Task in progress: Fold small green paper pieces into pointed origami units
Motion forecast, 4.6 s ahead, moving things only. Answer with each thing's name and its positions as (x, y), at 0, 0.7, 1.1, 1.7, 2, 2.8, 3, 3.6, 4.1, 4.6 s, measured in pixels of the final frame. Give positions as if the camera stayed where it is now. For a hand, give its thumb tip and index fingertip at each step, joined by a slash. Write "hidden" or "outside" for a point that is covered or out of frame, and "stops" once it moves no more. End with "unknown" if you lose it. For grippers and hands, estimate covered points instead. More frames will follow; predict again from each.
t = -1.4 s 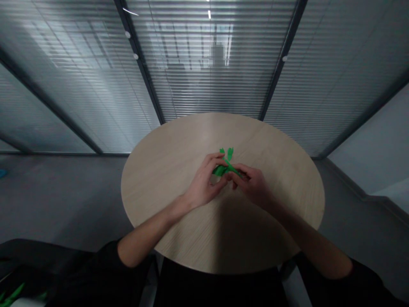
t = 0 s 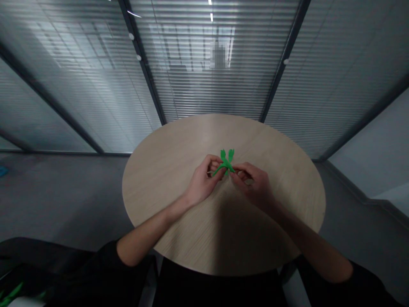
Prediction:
green origami paper piece: (227, 166) (229, 178) (232, 175) (231, 172) stops
left hand: (225, 169)/(222, 165) (229, 178)/(227, 173) (233, 178)/(231, 173) (229, 174)/(227, 168) (228, 172)/(227, 171) (228, 170)/(228, 174) (229, 170)/(228, 174) (229, 170)/(225, 174) (229, 171)/(226, 174) (226, 168)/(227, 173)
right hand: (233, 174)/(230, 171) (231, 173)/(230, 171) (234, 171)/(234, 169) (233, 173)/(234, 173) (232, 174)/(233, 173) (234, 172)/(234, 176) stops

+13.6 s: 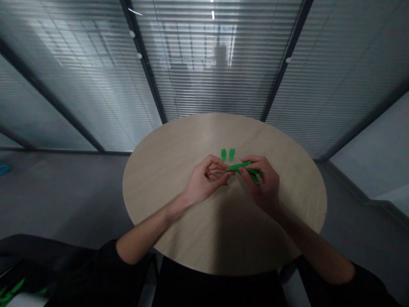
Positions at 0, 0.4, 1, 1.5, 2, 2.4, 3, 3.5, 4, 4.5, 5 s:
left hand: (233, 175)/(223, 169) (230, 171)/(224, 170) (232, 173)/(232, 167) (233, 175)/(234, 169) (234, 177)/(235, 171) (234, 176)/(232, 171) (230, 174)/(227, 168) stops
right hand: (242, 168)/(243, 172) (241, 168)/(244, 172) (237, 170)/(237, 172) (238, 169)/(239, 172) (238, 171)/(239, 172) (237, 171)/(240, 164) (232, 177)/(237, 168) (231, 173)/(238, 174) (231, 173)/(234, 175) stops

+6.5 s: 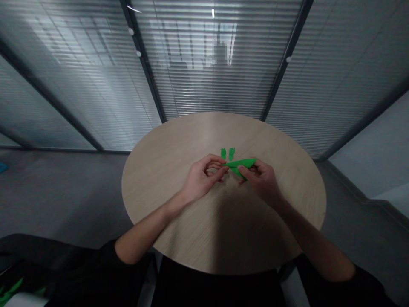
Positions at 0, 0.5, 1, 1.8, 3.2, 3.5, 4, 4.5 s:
green origami paper piece: (239, 165) (239, 166) (235, 169) (232, 168) (226, 176) (224, 177) stops
left hand: (229, 168)/(225, 164) (227, 166)/(225, 161) (232, 172)/(230, 167) (230, 172)/(229, 165) (232, 182)/(231, 176) (232, 180)/(229, 177) (231, 179)/(228, 174) (231, 179)/(227, 174)
right hand: (237, 167)/(239, 169) (237, 168)/(239, 170) (231, 173)/(231, 173) (234, 171)/(237, 166) (235, 176)/(236, 177) stops

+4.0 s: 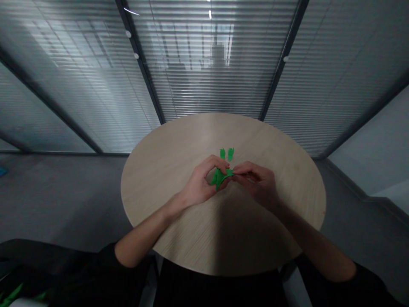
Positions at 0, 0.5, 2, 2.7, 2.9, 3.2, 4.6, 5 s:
left hand: (230, 179)/(227, 175) (230, 180)/(226, 175) (222, 176)/(225, 176) (228, 177)/(225, 174) stops

